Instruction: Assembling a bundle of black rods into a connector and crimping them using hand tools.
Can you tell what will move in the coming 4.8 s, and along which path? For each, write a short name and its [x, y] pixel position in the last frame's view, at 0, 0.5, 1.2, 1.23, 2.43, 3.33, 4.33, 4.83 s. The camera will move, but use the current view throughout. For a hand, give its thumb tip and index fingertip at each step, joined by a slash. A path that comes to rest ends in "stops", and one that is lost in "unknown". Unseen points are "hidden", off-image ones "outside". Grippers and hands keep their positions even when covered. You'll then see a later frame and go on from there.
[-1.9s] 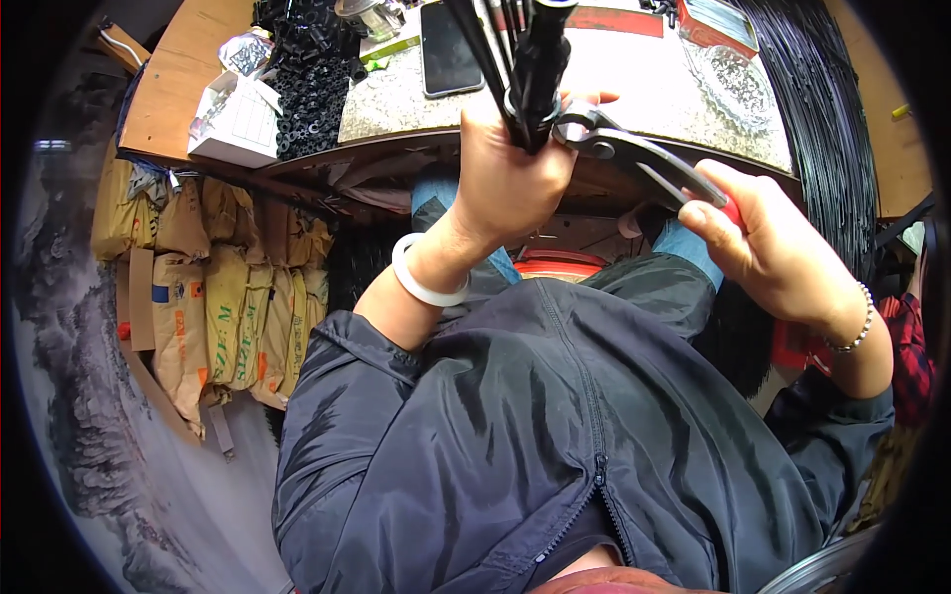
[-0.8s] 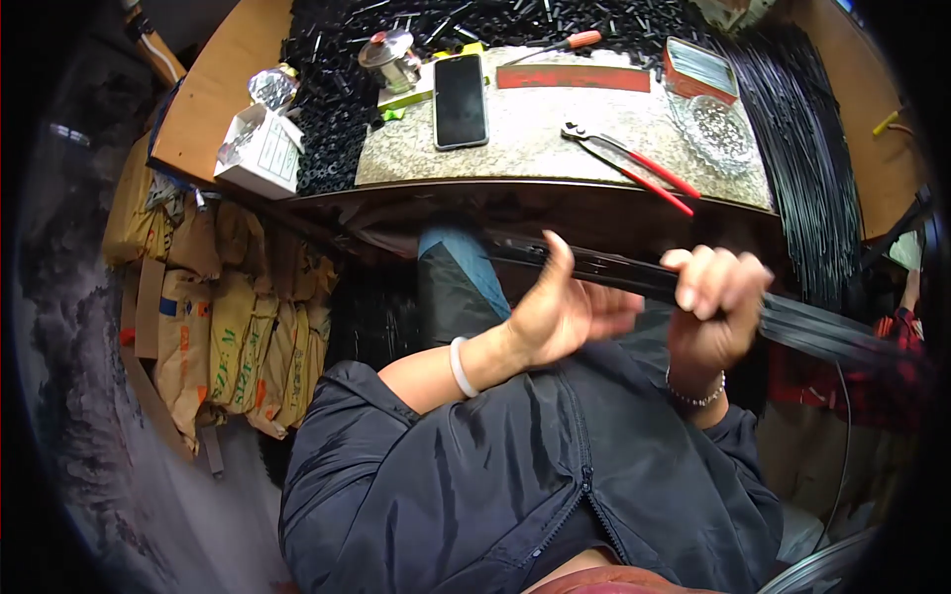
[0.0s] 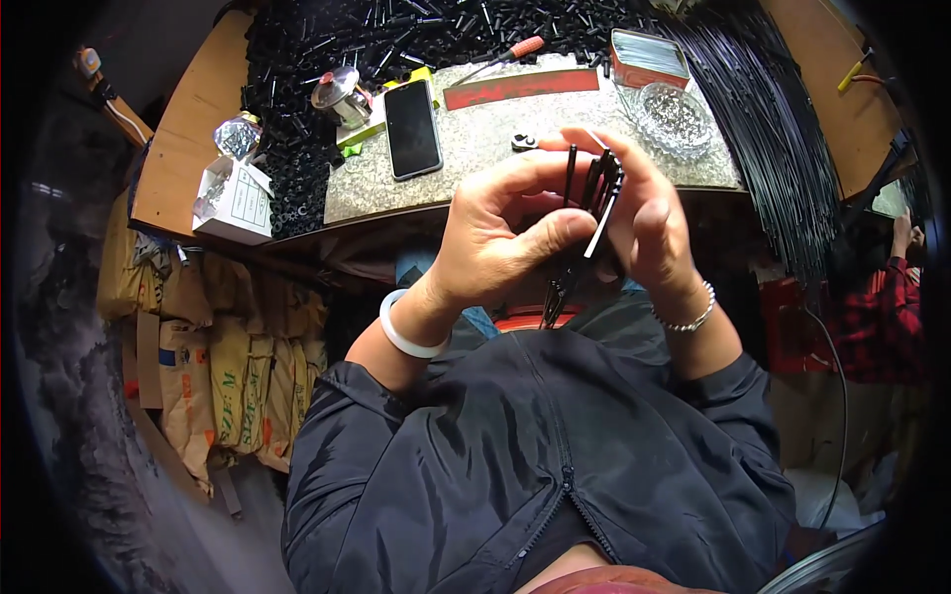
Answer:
bundle of black rods: [582, 238] [584, 251] [578, 296] [581, 293] [556, 254] [546, 261] [578, 266] [570, 263]
left hand: [589, 223]/[595, 167] [554, 213]/[559, 189] [508, 226]/[512, 177] [509, 229]/[512, 181] [533, 222]/[538, 188] [528, 218]/[506, 171] [558, 199]/[566, 179] [554, 195]/[561, 176]
right hand: [658, 208]/[568, 127] [662, 175]/[615, 148] [738, 299]/[701, 310] [725, 282]/[686, 280] [545, 189]/[546, 170] [561, 222]/[532, 155] [597, 184]/[583, 165] [571, 175]/[575, 158]

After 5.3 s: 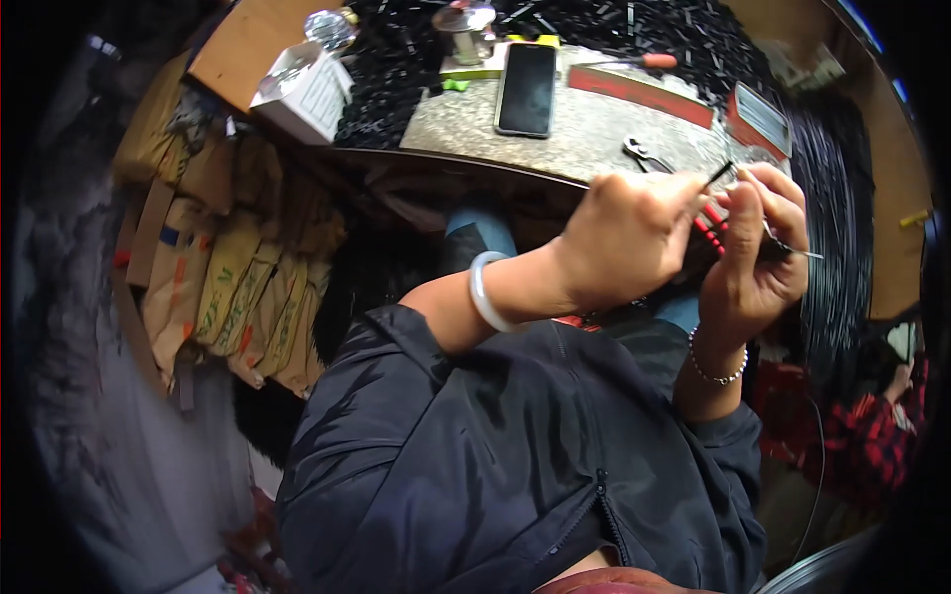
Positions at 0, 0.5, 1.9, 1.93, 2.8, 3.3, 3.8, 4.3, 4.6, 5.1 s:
bundle of black rods: [698, 252] [684, 263] [707, 248] [706, 249] [698, 249] [706, 257] [711, 254] [715, 265] [705, 265] [696, 265]
black plastic connector: hidden hidden [575, 23] [607, 28] [770, 159] [756, 190] [758, 207] [744, 221] [736, 171] [718, 187]
left hand: [690, 207]/[696, 196] [560, 164]/[574, 138] [546, 26]/[561, 8] [582, 32]/[600, 14] [758, 143]/[781, 132] [741, 208]/[762, 165] [736, 224]/[761, 189] [744, 236]/[761, 115] [735, 212]/[765, 144] [723, 222]/[746, 178]
right hand: [737, 192]/[737, 181] [764, 225]/[765, 164] [710, 237]/[705, 222] [708, 237]/[703, 221] [704, 233]/[694, 209] [707, 231]/[698, 207] [729, 241]/[709, 218] [738, 253]/[702, 233] [707, 217]/[712, 219] [715, 238]/[712, 216]

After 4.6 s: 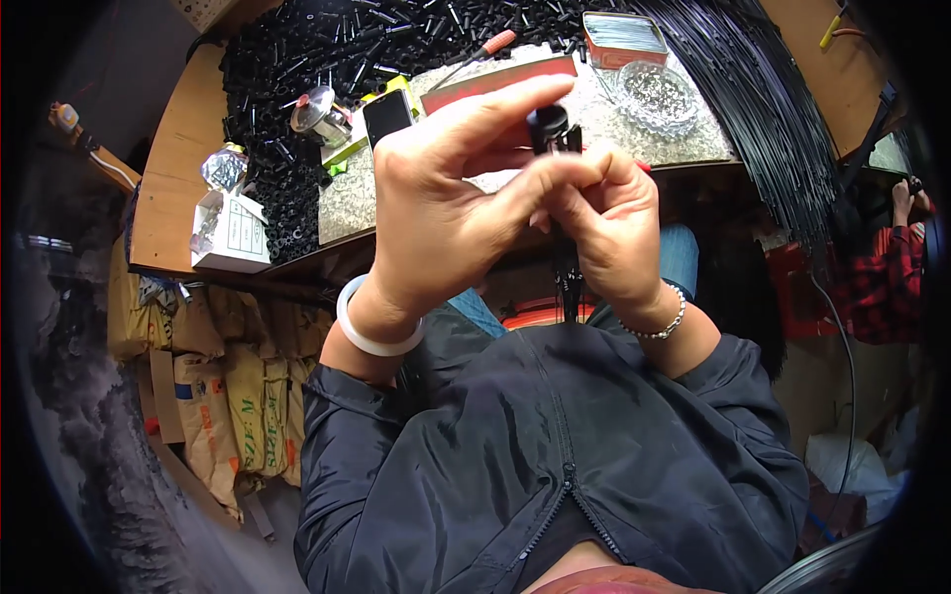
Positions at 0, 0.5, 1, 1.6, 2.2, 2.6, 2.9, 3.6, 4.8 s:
bundle of black rods: [565, 238] [552, 245] [528, 195] [509, 215] [499, 233] [489, 238] [439, 222] [460, 213] [470, 233]
red-handled pincers: [642, 166] [642, 166] [642, 166] [642, 166] [642, 166] [642, 166] [568, 149] [579, 174] [576, 271]
black plastic connector: [550, 125] [535, 155] [488, 131] [475, 175] [485, 206] [462, 210] [402, 199] [443, 158] [460, 198]
left hand: [564, 169]/[557, 78] [552, 189]/[557, 127] [528, 149]/[504, 31] [508, 182]/[471, 110] [546, 188]/[567, 191] [489, 174]/[502, 154] [441, 156]/[465, 142] [465, 134]/[489, 124] [496, 168]/[521, 158]
right hand: [549, 187]/[563, 183] [562, 205]/[554, 183] [515, 209]/[501, 198] [507, 223]/[510, 202] [509, 259]/[502, 235] [519, 217]/[523, 197] [577, 169]/[593, 155] [628, 210]/[621, 177] [629, 348]/[596, 303]

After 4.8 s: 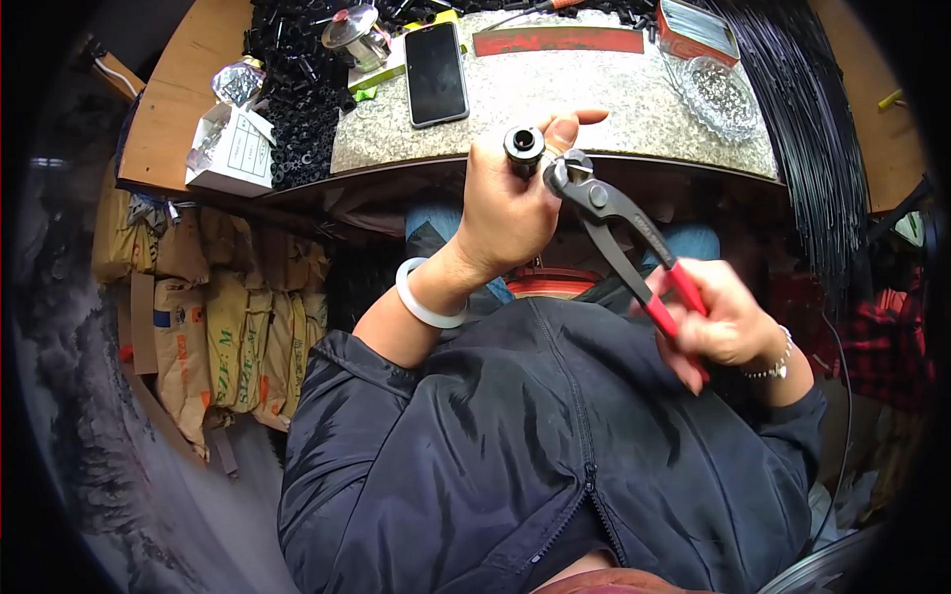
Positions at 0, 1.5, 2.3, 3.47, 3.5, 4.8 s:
bundle of black rods: [526, 186] [531, 193] [545, 201] [566, 222] [566, 221] [572, 198]
red-handled pincers: [632, 252] [701, 89] [692, 83] [695, 255] [694, 259] [643, 102]
black plastic connector: [523, 144] [516, 151] [531, 168] [565, 190] [566, 190] [577, 166]
left hand: [576, 120]/[597, 118] [572, 121]/[585, 121] [588, 139]/[604, 131] [621, 174]/[635, 161] [621, 173]/[636, 160] [629, 175]/[631, 111]
right hand: [670, 346]/[640, 291] [730, 115]/[727, 101] [720, 100]/[720, 91] [645, 163]/[658, 145] [646, 164]/[662, 147] [600, 175]/[618, 134]

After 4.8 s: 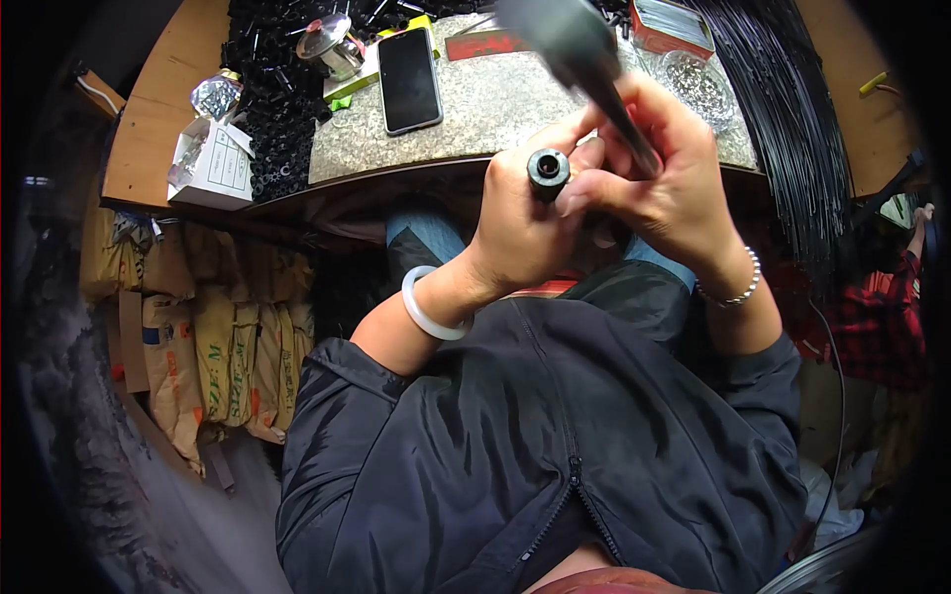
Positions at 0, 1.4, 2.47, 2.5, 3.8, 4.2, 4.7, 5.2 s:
bundle of black rods: [545, 200] [492, 149] [367, 134] [300, 163] hidden hidden hidden hidden
red-handled pincers: [612, 101] [614, 162] [660, 125] stops
black plastic connector: [548, 168] [496, 110] [361, 77] [361, 77] hidden hidden hidden hidden
bundle of black rods: hidden hidden hidden hidden hidden hidden [790, 70] [810, 67]
left hand: [602, 175]/[603, 110] [534, 86]/[558, 81] [396, 136]/[352, 96] [341, 160]/[293, 123] [470, 248]/[462, 258] stops
right hand: [571, 176]/[589, 134] [651, 213]/[665, 241] [631, 172]/[634, 150] [631, 171]/[634, 151] [753, 123]/[765, 123] [761, 106]/[762, 107] [815, 108]/[816, 116] [859, 124]/[865, 131]

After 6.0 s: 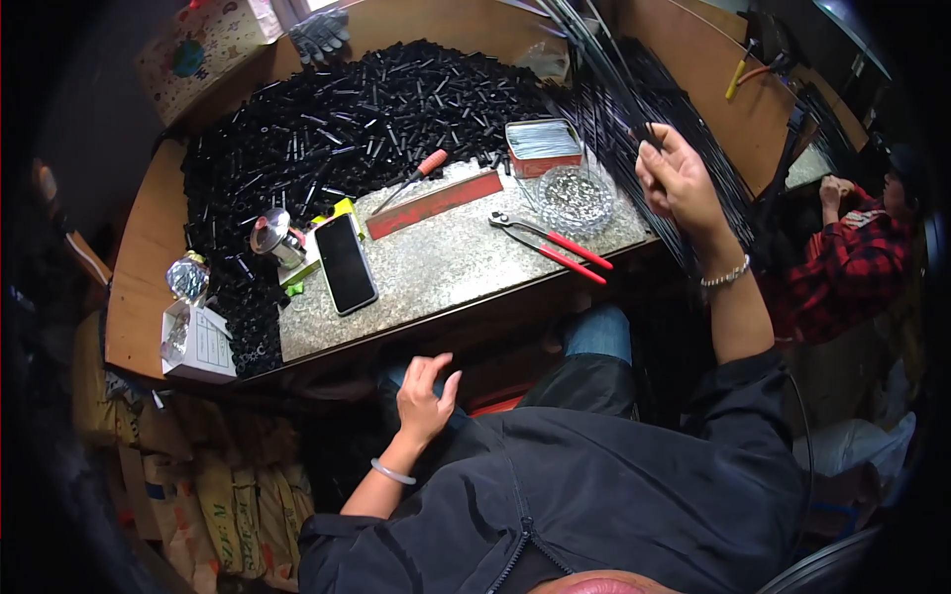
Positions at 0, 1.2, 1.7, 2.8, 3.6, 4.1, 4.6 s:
bundle of black rods: [612, 77] [460, 193] [462, 254] [476, 311] stops
left hand: [456, 375]/[446, 360] [474, 232]/[480, 204] [412, 195]/[421, 164] [482, 316]/[520, 296] stops
right hand: [642, 143]/[636, 136] [576, 314]/[548, 325] [518, 331]/[510, 328] [542, 146]/[544, 139] [466, 170]/[466, 165] [456, 178]/[458, 174] [456, 180]/[456, 176]

